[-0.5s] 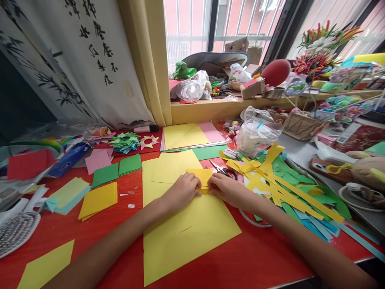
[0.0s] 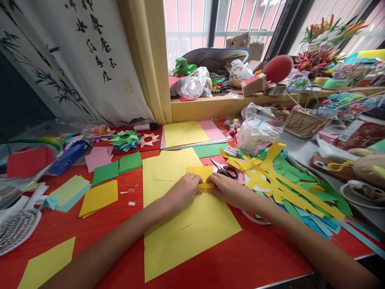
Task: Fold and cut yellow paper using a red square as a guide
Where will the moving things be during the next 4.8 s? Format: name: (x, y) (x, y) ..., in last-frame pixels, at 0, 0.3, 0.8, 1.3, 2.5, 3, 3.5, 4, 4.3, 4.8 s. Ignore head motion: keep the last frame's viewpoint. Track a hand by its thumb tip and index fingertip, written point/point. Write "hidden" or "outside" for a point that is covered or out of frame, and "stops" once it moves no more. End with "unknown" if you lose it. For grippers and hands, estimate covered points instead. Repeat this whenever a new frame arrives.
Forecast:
left hand: (201, 190)/(202, 188) (200, 187)/(201, 188) (201, 175)/(205, 177) (204, 178)/(212, 175) (201, 174)/(204, 169) (192, 175)/(198, 174) (194, 177)/(200, 175) (192, 175)/(197, 177) (193, 176)/(198, 177) (195, 178)/(198, 172)
right hand: (211, 189)/(210, 189) (211, 186)/(212, 187) (210, 179)/(209, 178) (211, 176)/(206, 175) (209, 176)/(206, 172) (216, 175)/(209, 175) (214, 175)/(206, 175) (205, 183)/(204, 175) (211, 178)/(206, 178) (217, 170)/(214, 171)

